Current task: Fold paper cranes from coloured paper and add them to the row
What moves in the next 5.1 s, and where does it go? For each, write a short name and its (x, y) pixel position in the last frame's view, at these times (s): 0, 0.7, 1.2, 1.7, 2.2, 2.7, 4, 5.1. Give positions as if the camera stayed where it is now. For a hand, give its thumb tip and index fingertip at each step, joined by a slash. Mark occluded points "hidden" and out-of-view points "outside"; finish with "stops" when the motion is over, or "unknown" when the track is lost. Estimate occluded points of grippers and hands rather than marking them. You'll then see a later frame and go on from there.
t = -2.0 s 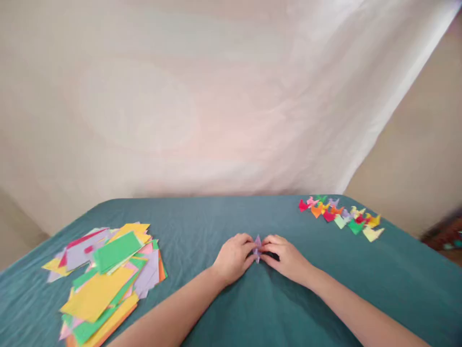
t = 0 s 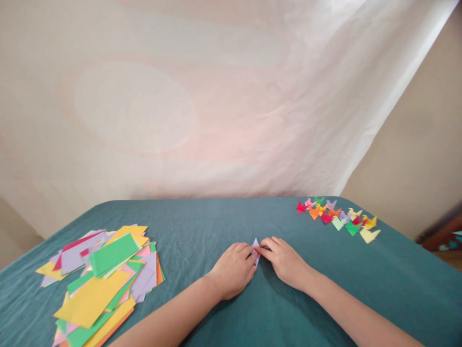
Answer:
left hand: (258, 268)/(261, 256) (258, 271)/(262, 261) (257, 274)/(259, 268) (255, 276)/(260, 268) (255, 282)/(261, 267) (255, 283)/(262, 268) (257, 282)/(262, 258) (255, 274)/(260, 262)
right hand: (266, 255)/(254, 250) (264, 248)/(256, 244) (265, 248)/(254, 242) (269, 248)/(255, 242) (275, 250)/(263, 254) (275, 253)/(263, 256) (274, 256)/(259, 255) (271, 257)/(257, 255)

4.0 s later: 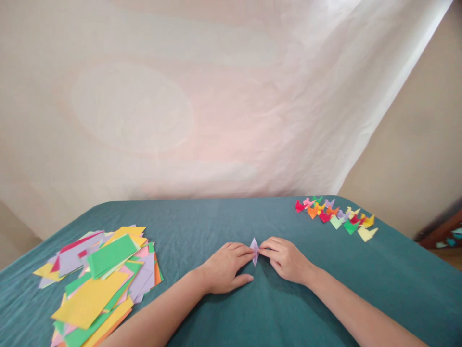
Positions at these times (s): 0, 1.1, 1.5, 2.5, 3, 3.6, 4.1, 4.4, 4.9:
left hand: (254, 282)/(260, 257) (253, 273)/(258, 261) (250, 268)/(257, 262) (247, 263)/(255, 252) stops
right hand: (272, 255)/(257, 255) (269, 256)/(255, 255) (269, 257)/(252, 253) (267, 258)/(251, 256) (266, 257)/(252, 258) (261, 261)/(254, 264) (266, 264)/(253, 272) (263, 248)/(259, 243) (256, 249)/(259, 251)

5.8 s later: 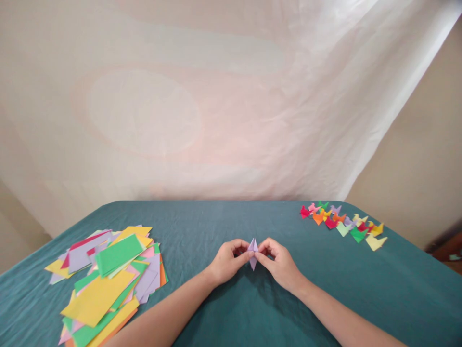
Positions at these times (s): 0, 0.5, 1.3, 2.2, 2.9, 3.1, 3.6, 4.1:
left hand: (254, 253)/(255, 254) (254, 254)/(251, 257) (255, 251)/(252, 254) (256, 253)/(255, 248) (255, 253)/(253, 248) (253, 251)/(252, 245) (254, 251)/(253, 255) (254, 255)/(252, 259)
right hand: (257, 254)/(260, 256) (257, 255)/(257, 256) (256, 255)/(257, 261) (257, 252)/(256, 257) (255, 255)/(257, 263) (251, 260)/(254, 265) (251, 260)/(255, 269) (253, 256)/(254, 254)

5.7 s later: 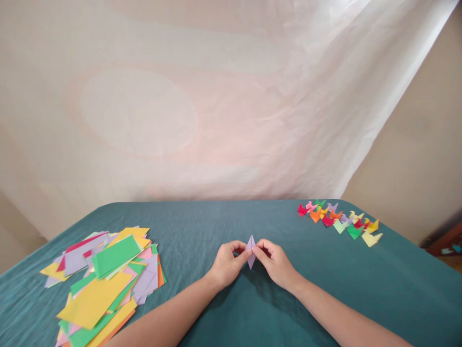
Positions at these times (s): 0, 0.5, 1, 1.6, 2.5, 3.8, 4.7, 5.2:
lavender paper crane: (251, 252) (251, 248) (253, 244) (254, 243) (251, 249) stops
left hand: (251, 250)/(251, 255) (251, 251)/(251, 259) (254, 255)/(249, 264) (252, 251)/(252, 263) (250, 248)/(249, 254) (252, 258)/(258, 248) (253, 250)/(250, 243) (255, 253)/(254, 248)
right hand: (254, 249)/(256, 256) (255, 247)/(255, 255) (257, 245)/(259, 253) (259, 243)/(260, 252) (254, 252)/(253, 256) (256, 248)/(257, 255) (258, 244)/(256, 245) (260, 245)/(255, 239)

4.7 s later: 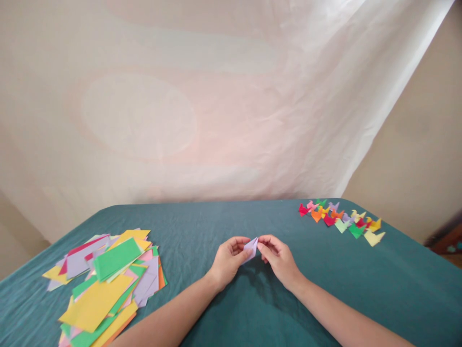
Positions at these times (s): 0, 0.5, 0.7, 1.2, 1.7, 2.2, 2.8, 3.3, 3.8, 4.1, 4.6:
lavender paper crane: (250, 250) (252, 252) (252, 253) (250, 258) stops
left hand: (254, 251)/(251, 243) (256, 254)/(255, 249) (257, 255)/(255, 251) (255, 254)/(254, 255) (256, 253)/(256, 255) stops
right hand: (259, 245)/(257, 245) (261, 246)/(256, 240) (261, 247)/(256, 242) (260, 250)/(256, 248) (259, 251)/(258, 254) (260, 253)/(258, 256) (259, 253)/(257, 254) (259, 255)/(257, 258) stops

